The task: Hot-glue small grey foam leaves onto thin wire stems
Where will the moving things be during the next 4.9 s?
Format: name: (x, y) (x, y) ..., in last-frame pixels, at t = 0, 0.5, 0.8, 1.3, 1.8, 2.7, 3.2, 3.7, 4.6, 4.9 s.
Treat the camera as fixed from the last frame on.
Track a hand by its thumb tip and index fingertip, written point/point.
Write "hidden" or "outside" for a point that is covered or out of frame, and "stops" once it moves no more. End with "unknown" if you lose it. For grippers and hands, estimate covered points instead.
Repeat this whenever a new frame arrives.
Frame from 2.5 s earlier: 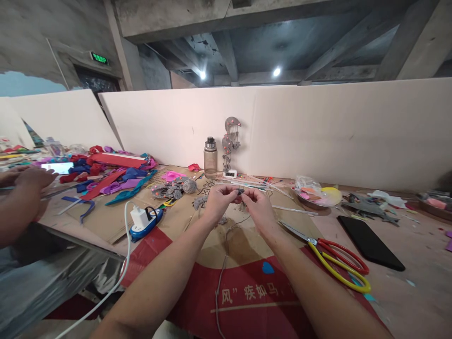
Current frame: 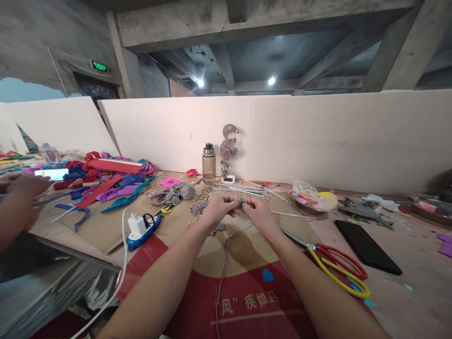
small grey craft piece with trailing grey strand: (240, 204) (242, 205) (239, 202) (242, 204) (238, 203) (217, 183) (224, 184) stops
blue hot glue gun: hidden hidden hidden hidden hidden (255, 213) hidden hidden (244, 191) (244, 191)
left hand: (243, 204)/(239, 208) (239, 210)/(239, 209) (238, 203)/(235, 205) (241, 205)/(240, 204) (237, 204)/(235, 207) (219, 185)/(216, 185) (225, 187)/(222, 189) stops
right hand: (243, 204)/(243, 208) (244, 209)/(244, 210) (242, 203)/(241, 203) (246, 204)/(247, 209) (244, 204)/(243, 203) (257, 206)/(263, 212) unknown

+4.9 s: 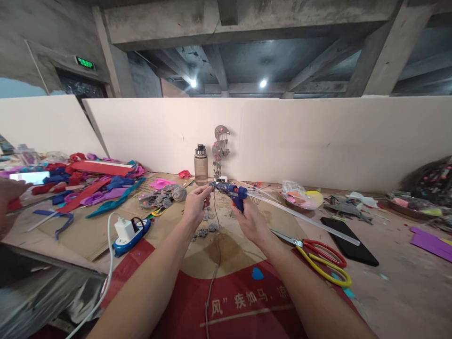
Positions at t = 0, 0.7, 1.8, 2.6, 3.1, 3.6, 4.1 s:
small grey craft piece with trailing grey strand: (213, 185) (221, 191) (232, 198) (229, 200) (233, 199) (230, 198) (223, 197)
blue hot glue gun: (234, 191) (243, 206) (246, 211) stops
left hand: (216, 188)/(213, 191) (223, 192)/(218, 195) (234, 200)/(231, 202) (232, 200)/(227, 205) (236, 201)/(232, 206) (233, 201)/(226, 205) (227, 198)/(220, 203)
right hand: (234, 204)/(231, 199) (244, 213)/(245, 215) (233, 198)/(234, 201) (231, 201)/(231, 204) (234, 202)/(235, 206) (230, 201)/(231, 205) (228, 203)/(229, 203)

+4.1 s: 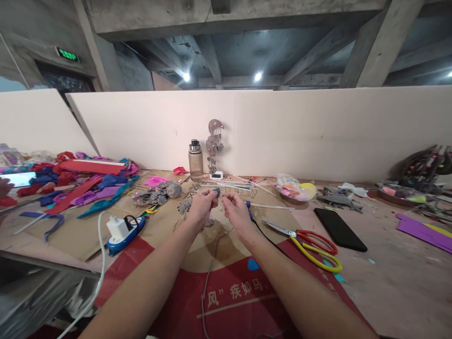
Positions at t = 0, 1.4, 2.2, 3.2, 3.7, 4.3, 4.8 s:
small grey craft piece with trailing grey strand: (218, 192) (222, 194) (228, 194) (213, 186) (215, 185) (209, 183) (210, 183)
blue hot glue gun: (242, 203) (242, 203) (242, 203) (237, 205) (242, 196) (231, 185) (228, 186)
left hand: (221, 193)/(214, 198) (227, 195)/(219, 201) (230, 197)/(225, 199) (215, 184)/(213, 188) (217, 185)/(215, 188) (210, 182)/(209, 186) (212, 182)/(210, 187)
right hand: (223, 198)/(224, 198) (225, 199)/(225, 200) (230, 196)/(230, 199) (241, 196)/(240, 200) (242, 203)/(244, 201) (231, 196)/(231, 190) (230, 198)/(229, 191)

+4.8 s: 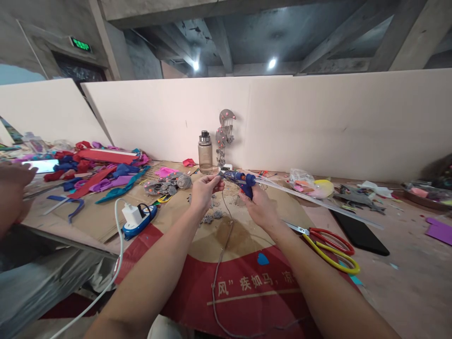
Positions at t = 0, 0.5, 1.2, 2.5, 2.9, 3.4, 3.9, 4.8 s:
small grey craft piece with trailing grey strand: (221, 175) (220, 173) (218, 174) (233, 184) (237, 184) (235, 186) (235, 189) (233, 187)
blue hot glue gun: (242, 179) (242, 179) (249, 178) (245, 202) stops
left hand: (223, 175)/(220, 179) (223, 174)/(219, 179) (220, 174)/(217, 178) (235, 183)/(230, 185) (238, 185)/(234, 187) (239, 188)/(231, 193) stops

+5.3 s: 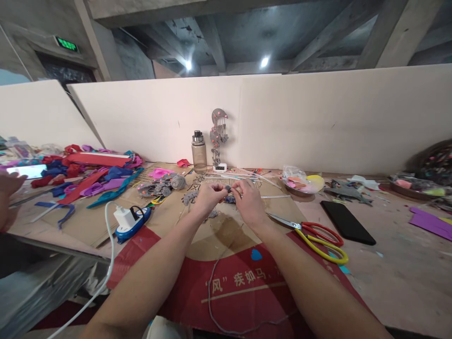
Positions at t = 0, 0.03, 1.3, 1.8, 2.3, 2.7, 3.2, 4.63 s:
small grey craft piece with trailing grey strand: (228, 189) (228, 189) (204, 170) stops
blue hot glue gun: (232, 200) (232, 200) (232, 200) (236, 200) (243, 173) (236, 176) (233, 178) hidden
left hand: (228, 193)/(224, 196) (227, 193)/(224, 196) (206, 174)/(203, 178) (208, 173)/(205, 176) (213, 175)/(209, 179) (210, 173)/(207, 178) stops
right hand: (234, 189)/(232, 191) (234, 189)/(231, 190) (218, 208)/(216, 216) (243, 209)/(242, 207) (241, 190)/(241, 179) (236, 192)/(233, 189) (234, 191)/(232, 187) unknown

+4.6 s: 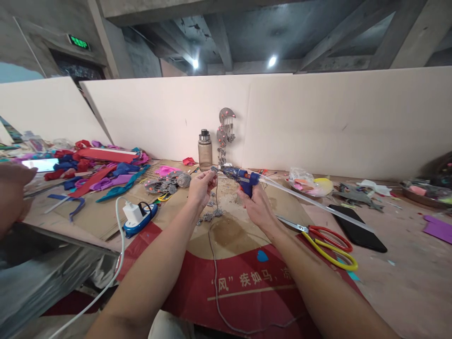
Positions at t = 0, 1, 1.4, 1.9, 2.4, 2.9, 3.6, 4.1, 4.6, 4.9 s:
small grey craft piece with trailing grey strand: (215, 170) (216, 170) (217, 170) (216, 170) (222, 174) (229, 179) (233, 185) (237, 187) stops
blue hot glue gun: hidden (242, 178) (240, 180) (241, 179) (240, 197) (239, 200) stops
left hand: (218, 171)/(214, 177) (219, 171)/(216, 176) (220, 172)/(217, 177) (219, 172)/(216, 177) (224, 175)/(220, 180) (229, 182)/(228, 185) (231, 190)/(227, 196) (237, 186)/(233, 194) (234, 195)/(232, 197) (238, 191)/(236, 195)

